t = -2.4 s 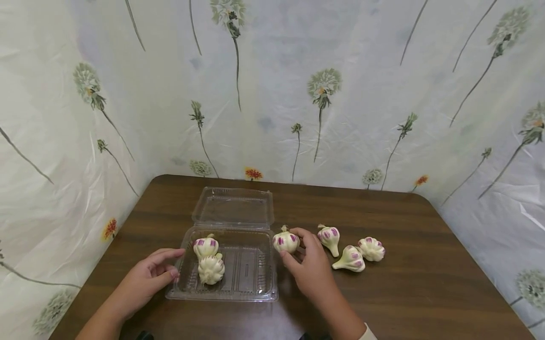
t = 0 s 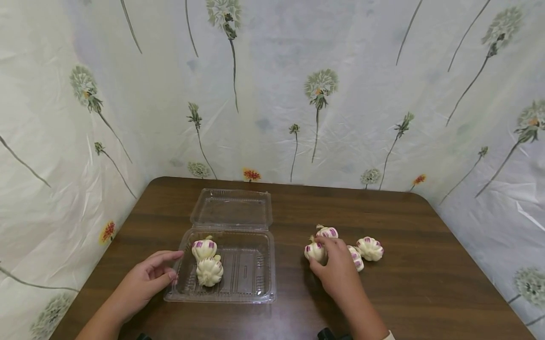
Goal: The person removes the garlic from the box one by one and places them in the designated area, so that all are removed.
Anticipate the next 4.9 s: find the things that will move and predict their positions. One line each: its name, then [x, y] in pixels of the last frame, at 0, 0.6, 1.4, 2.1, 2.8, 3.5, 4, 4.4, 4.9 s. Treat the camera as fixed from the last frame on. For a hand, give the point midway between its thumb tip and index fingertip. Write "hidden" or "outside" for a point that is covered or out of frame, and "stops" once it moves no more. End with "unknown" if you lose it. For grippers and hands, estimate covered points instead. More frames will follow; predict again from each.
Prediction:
right hand: [321, 245] [325, 248] [330, 246] [325, 245] [310, 244] [273, 251] [251, 260] [240, 262] [230, 261]

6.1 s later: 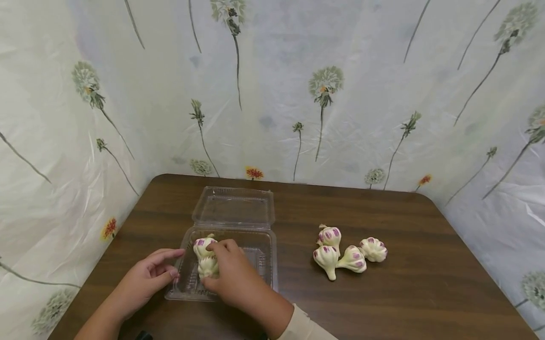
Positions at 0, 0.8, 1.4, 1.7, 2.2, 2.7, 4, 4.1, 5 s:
white knobbly garlic bulb: [209, 268] [207, 269] [208, 269] [208, 268] [215, 267] [219, 267] [242, 258] [244, 258] [263, 255]
right hand: [218, 259] [219, 267] [218, 265] [219, 265] [225, 263] [228, 265] [251, 254] [253, 254] [272, 252]

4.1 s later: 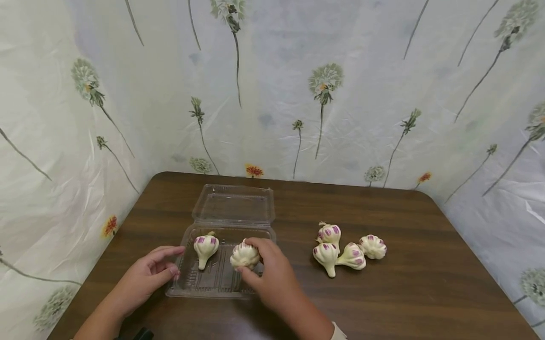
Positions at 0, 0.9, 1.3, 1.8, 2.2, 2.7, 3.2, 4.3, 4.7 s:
white knobbly garlic bulb: [244, 255] [263, 252] [271, 254] [282, 252] [291, 252] [300, 254] [314, 256] [339, 256] [346, 258]
right hand: [253, 252] [272, 249] [281, 249] [292, 249] [300, 249] [309, 249] [322, 251] [347, 249] [353, 250]

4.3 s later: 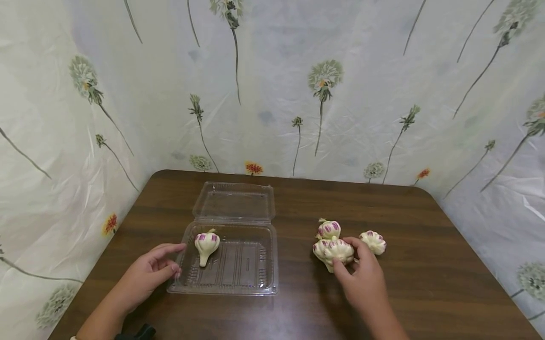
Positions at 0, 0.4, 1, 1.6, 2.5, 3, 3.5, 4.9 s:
white knobbly garlic bulb: [339, 252] [346, 254] [347, 258] [346, 262] stops
right hand: [346, 245] [353, 246] [353, 250] [352, 256] [353, 262] [354, 264] [355, 263] [342, 246]

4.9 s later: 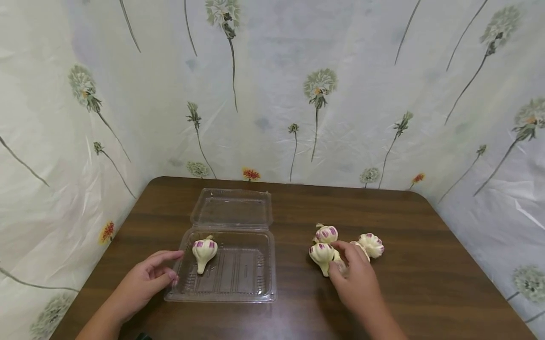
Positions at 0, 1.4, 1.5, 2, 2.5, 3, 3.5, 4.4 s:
right hand: [339, 250] [269, 246] [265, 247] [244, 251] [241, 245] [232, 243] [222, 244] [215, 245]

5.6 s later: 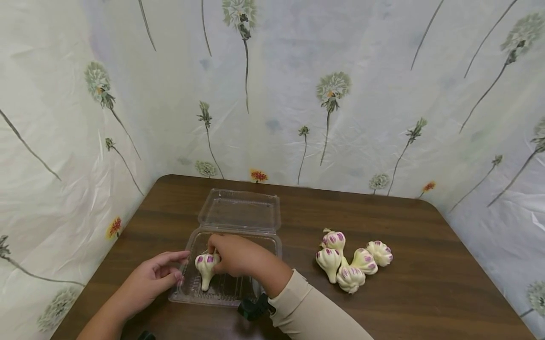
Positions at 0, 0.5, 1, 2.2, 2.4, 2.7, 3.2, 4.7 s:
white garlic bulb with purple patches: [206, 266] [205, 267] [207, 265] [217, 260] [218, 261] [218, 261] [220, 262] [263, 251]
right hand: [225, 258] [221, 260] [221, 258] [231, 254] [232, 254] [234, 255] [235, 255] [278, 248]

